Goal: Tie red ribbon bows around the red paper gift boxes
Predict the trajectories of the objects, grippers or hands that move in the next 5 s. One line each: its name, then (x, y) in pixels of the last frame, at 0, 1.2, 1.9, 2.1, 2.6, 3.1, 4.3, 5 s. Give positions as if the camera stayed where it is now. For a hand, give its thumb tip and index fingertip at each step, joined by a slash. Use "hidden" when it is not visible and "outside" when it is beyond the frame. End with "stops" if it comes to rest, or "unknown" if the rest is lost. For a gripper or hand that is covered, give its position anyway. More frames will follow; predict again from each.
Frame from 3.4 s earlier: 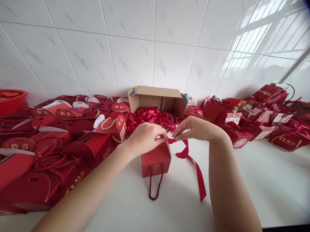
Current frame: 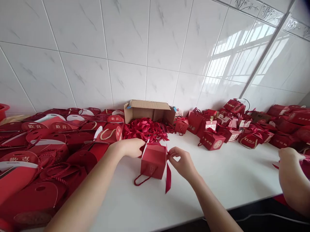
small red gift box with cord handle: (154, 160) (160, 167) (160, 167) (160, 167) (160, 167) (160, 167) (160, 167) (163, 169)
red satin ribbon: (168, 161) (161, 149) (162, 150) (162, 150) (165, 149) (167, 148) (162, 133) (162, 155)
left hand: (141, 156)/(142, 156) (145, 147)/(145, 138) (139, 130)/(144, 132) (144, 123)/(146, 124) (156, 106)/(162, 111) (169, 114)/(162, 110) (159, 118)/(159, 110) (115, 164)/(125, 166)
right hand: (170, 156)/(169, 156) (182, 143)/(173, 145) (180, 137)/(183, 137) (184, 127)/(184, 130) (183, 117)/(183, 119) (178, 114)/(177, 115) (172, 121)/(165, 121) (199, 161)/(201, 165)

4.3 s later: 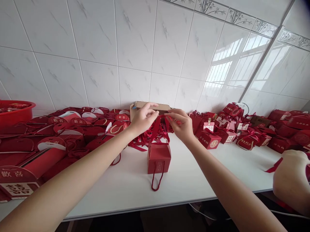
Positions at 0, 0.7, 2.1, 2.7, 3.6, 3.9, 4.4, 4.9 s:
red satin ribbon: (161, 126) (161, 147) (162, 149) (163, 150) (162, 148) (168, 142) (164, 144) (159, 146)
left hand: (159, 113)/(160, 108) (123, 152)/(130, 153) (160, 149)/(160, 148) (160, 150)/(157, 146) (154, 144)/(148, 143) (167, 142)/(163, 136) (161, 144)/(159, 134) (156, 141)/(149, 150)
right hand: (169, 116)/(164, 116) (194, 155)/(196, 158) (169, 148)/(175, 157) (168, 154)/(177, 157) (178, 143)/(178, 143) (176, 135)/(175, 133) (163, 145)/(162, 148) (163, 146)/(161, 148)

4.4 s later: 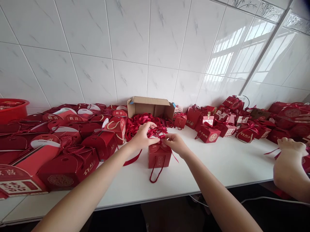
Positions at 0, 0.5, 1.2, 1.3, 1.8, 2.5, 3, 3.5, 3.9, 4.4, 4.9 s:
small red gift box with cord handle: (159, 155) (159, 155) (159, 155) (159, 155) (159, 155) (155, 157) (157, 159) stops
red satin ribbon: (161, 139) (157, 141) (160, 141) (160, 140) (158, 142) (158, 141) (157, 145) (158, 144) (156, 148) (155, 150) (154, 152)
left hand: (158, 139)/(156, 129) (153, 137)/(146, 146) (159, 140)/(158, 140) (158, 140)/(157, 140) (159, 142)/(158, 143) (157, 140)/(156, 138) (157, 144)/(157, 145) (156, 145)/(157, 145) (155, 144)/(157, 144) (155, 142)/(157, 141) (156, 149)/(154, 145)
right hand: (161, 140)/(160, 143) (161, 141)/(159, 144) (159, 140)/(164, 146) (159, 139)/(163, 141) (159, 143)/(157, 142) (158, 141)/(156, 147) (166, 148)/(159, 146) (159, 140)/(160, 141) (165, 146)/(155, 145) (162, 151)/(152, 154) (162, 152)/(152, 155)

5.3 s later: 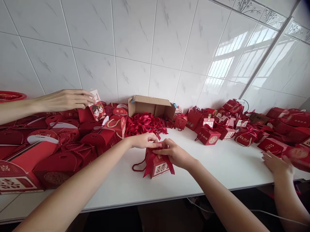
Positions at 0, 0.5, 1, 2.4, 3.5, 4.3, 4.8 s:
small red gift box with cord handle: (158, 162) (158, 162) (159, 162) (158, 164) (164, 163) (191, 128) (191, 128)
red satin ribbon: (155, 153) (157, 149) (158, 150) (157, 153) (193, 122) stops
dark red gift box with round gold emblem: (64, 167) (64, 167) (64, 167) (64, 167) (64, 167) (64, 167) (84, 178)
left hand: (161, 146)/(155, 148) (163, 142)/(161, 146) (165, 148)/(160, 149) (161, 149)/(160, 151) (157, 140)/(161, 144) unknown
right hand: (162, 152)/(153, 155) (166, 148)/(160, 146) (166, 145)/(173, 144) (168, 148)/(173, 150) unknown

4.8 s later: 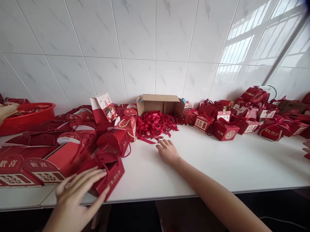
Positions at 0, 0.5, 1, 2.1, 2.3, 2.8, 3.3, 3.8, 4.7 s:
dark red gift box with round gold emblem: (103, 174) (144, 171) (160, 160) (159, 158) (159, 158) (158, 158) (158, 159) (158, 160) (155, 160)
red satin ribbon: hidden (154, 144) (222, 136) (202, 171) (199, 174) (184, 157) (177, 158) (156, 152) (162, 147)
left hand: (103, 189)/(106, 176) (137, 189)/(147, 176) (158, 166)/(163, 162) (164, 145)/(164, 148) (162, 142)/(162, 144) (157, 151)/(153, 143) (148, 146)/(146, 145) (146, 141)/(147, 144) (127, 158)/(126, 159)
right hand: (160, 150)/(156, 149) (162, 149)/(160, 150) (293, 106)/(294, 111) (169, 144)/(172, 142) (168, 141)/(167, 138) (178, 123)/(177, 123) (159, 139)/(161, 144) (152, 143)/(153, 149) (174, 148)/(176, 156)

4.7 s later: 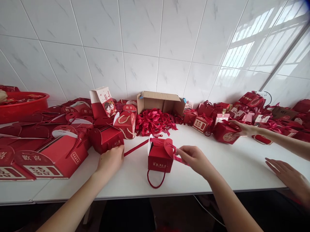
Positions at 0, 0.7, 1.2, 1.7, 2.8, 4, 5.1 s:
red satin ribbon: (162, 145) (168, 141) (163, 141) (164, 141) (165, 135) (161, 124) (160, 125)
left hand: (126, 154)/(125, 155) (147, 142)/(148, 135) (134, 136)/(134, 135) (134, 126)/(130, 128) (158, 103)/(155, 99) (156, 111)/(158, 110) (157, 104)/(154, 112)
right hand: (175, 146)/(176, 154) (182, 142)/(178, 139) (184, 140)/(184, 142) (188, 131)/(185, 131) (174, 104)/(168, 105) (167, 118)/(160, 119) (167, 121)/(161, 123)

